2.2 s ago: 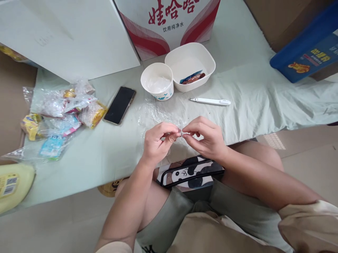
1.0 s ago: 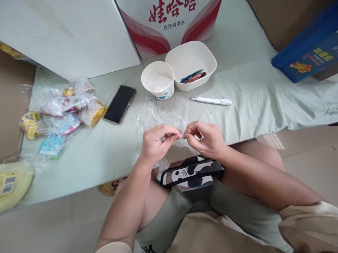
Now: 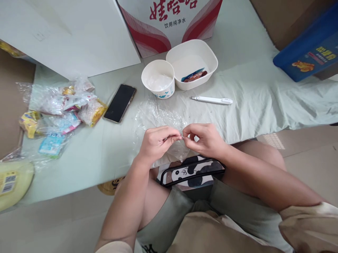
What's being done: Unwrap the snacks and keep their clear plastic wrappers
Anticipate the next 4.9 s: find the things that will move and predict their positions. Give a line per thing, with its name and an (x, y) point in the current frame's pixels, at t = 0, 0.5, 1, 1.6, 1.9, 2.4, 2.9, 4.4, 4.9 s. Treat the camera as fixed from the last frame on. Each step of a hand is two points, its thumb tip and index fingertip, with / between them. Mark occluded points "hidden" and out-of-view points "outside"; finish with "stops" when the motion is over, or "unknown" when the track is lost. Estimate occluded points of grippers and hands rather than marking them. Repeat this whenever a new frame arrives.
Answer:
left hand: (185, 140)/(181, 140) (182, 137)/(179, 138) (180, 136)/(174, 135) (180, 135)/(175, 136) (177, 135)/(176, 137) (178, 132)/(175, 135) (177, 134)/(175, 137) (172, 128)/(169, 128) (182, 139)/(179, 132)
right hand: (187, 138)/(186, 141) (189, 136)/(190, 138) (183, 131)/(184, 134) (180, 131)/(181, 134) (181, 131)/(182, 136) (180, 132)/(179, 135) (181, 130)/(186, 137) (176, 137)/(184, 135) (181, 138)/(182, 138)

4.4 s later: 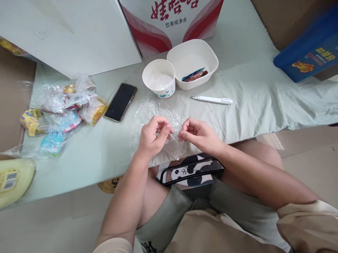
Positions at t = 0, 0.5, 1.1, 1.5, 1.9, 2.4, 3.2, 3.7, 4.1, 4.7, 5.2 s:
clear plastic wrap sheet: (161, 129) (165, 130) (167, 131) (167, 131) (168, 131) (168, 130) (168, 129) (167, 129) stops
left hand: (172, 127)/(169, 127) (182, 138)/(179, 131) (174, 130)/(173, 132) (177, 130)/(175, 133) (178, 133)/(175, 130) (174, 133)/(172, 135) (179, 137)/(177, 137) (180, 138)/(177, 139) (180, 137)/(177, 141) (177, 133)/(177, 136) (178, 131)/(178, 136)
right hand: (176, 136)/(184, 134) (181, 137)/(182, 137) (179, 136)/(180, 138) (179, 136)/(182, 138) (180, 135)/(185, 137) (185, 138)/(184, 143) (180, 139)/(183, 139) (182, 145)/(180, 141) (182, 132)/(184, 138) (178, 135)/(182, 140) (181, 135)/(183, 135)

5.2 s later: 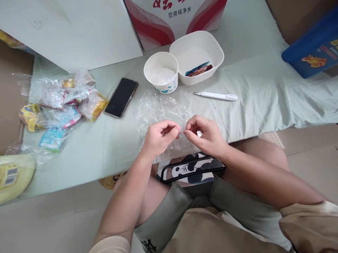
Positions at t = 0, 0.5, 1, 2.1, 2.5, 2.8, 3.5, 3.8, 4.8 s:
left hand: (181, 128)/(180, 133) (184, 129)/(183, 133) (179, 130)/(178, 134) (178, 129)/(177, 133) (181, 128)/(176, 133) (180, 127)/(176, 131) (163, 113)/(162, 119) (167, 116)/(165, 120) (165, 117)/(164, 119)
right hand: (184, 132)/(186, 132) (183, 129)/(185, 134) (188, 126)/(192, 134) (185, 137)/(181, 140) (187, 138)/(181, 143) (191, 137)/(181, 142) (185, 134)/(187, 131) (181, 130)/(185, 133) (187, 125)/(188, 133)

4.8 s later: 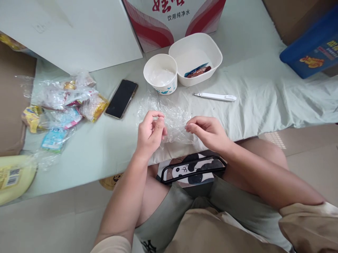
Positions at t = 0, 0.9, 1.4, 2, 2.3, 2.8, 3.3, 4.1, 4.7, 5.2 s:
left hand: (164, 118)/(164, 120) (158, 116)/(157, 118) (164, 121)/(166, 123) (165, 121)/(157, 120) (158, 117)/(158, 119) (169, 128)/(166, 127) (178, 133)/(171, 122) (180, 134)/(177, 134) (177, 129)/(175, 126) (179, 133)/(176, 136)
right hand: (186, 126)/(187, 133) (184, 129)/(184, 132) (183, 136)/(186, 142) (182, 136)/(187, 143) (182, 135)/(187, 143) (182, 137)/(184, 143) (182, 135)/(182, 137) (178, 132)/(179, 134) (178, 134)/(180, 135) (177, 138)/(180, 136)

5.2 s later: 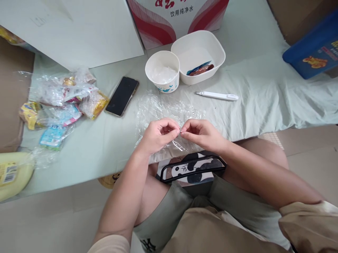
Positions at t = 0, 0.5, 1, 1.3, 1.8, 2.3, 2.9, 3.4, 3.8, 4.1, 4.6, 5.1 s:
clear plastic wrap sheet: (170, 126) (170, 126) (169, 126) (168, 125) (168, 126) (167, 124) (168, 126) (169, 126) (168, 125) (168, 125) (169, 124) (179, 117)
left hand: (181, 131)/(177, 134) (182, 131)/(178, 134) (181, 132)/(179, 135) (181, 132)/(178, 136) (179, 130)/(176, 134) (179, 131)/(177, 135) (178, 133)/(177, 137) (176, 133)/(176, 136) (176, 130)/(175, 129) (180, 133)/(180, 130) (180, 134)/(179, 135) (172, 138)/(172, 119)
right hand: (178, 136)/(182, 135) (181, 130)/(183, 133) (183, 133)/(183, 135) (184, 130)/(186, 135) (181, 130)/(183, 136) (181, 133)/(184, 131) (184, 133)/(184, 136) (184, 129)/(184, 133) (184, 132)/(187, 140) (183, 136)/(188, 143) (183, 136)/(187, 144) (216, 96)/(212, 111)

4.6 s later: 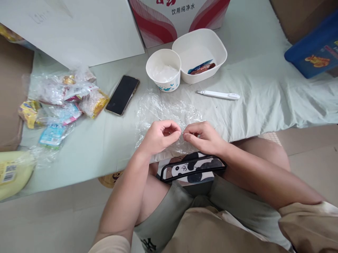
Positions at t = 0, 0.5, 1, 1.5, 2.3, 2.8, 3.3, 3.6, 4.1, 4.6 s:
clear plastic wrap sheet: (170, 123) (181, 116) (190, 110) (178, 114) (171, 111) (169, 114) (170, 112) (171, 116) (172, 118) (172, 120)
left hand: (181, 133)/(180, 134) (173, 137)/(173, 118) (158, 126)/(155, 124) (131, 106)/(130, 111) (133, 114)/(126, 108) (131, 107)/(130, 116) (131, 109)/(131, 117) (139, 113)/(137, 118) (138, 113)/(136, 121) (140, 115)/(133, 116)
right hand: (184, 135)/(188, 143) (219, 94)/(214, 109) (249, 80)/(238, 95) (232, 96)/(216, 107) (206, 106)/(204, 118) (203, 102)/(203, 110) (203, 102)/(203, 110) (205, 103)/(205, 107) (207, 104)/(205, 110) (206, 107)/(209, 94)

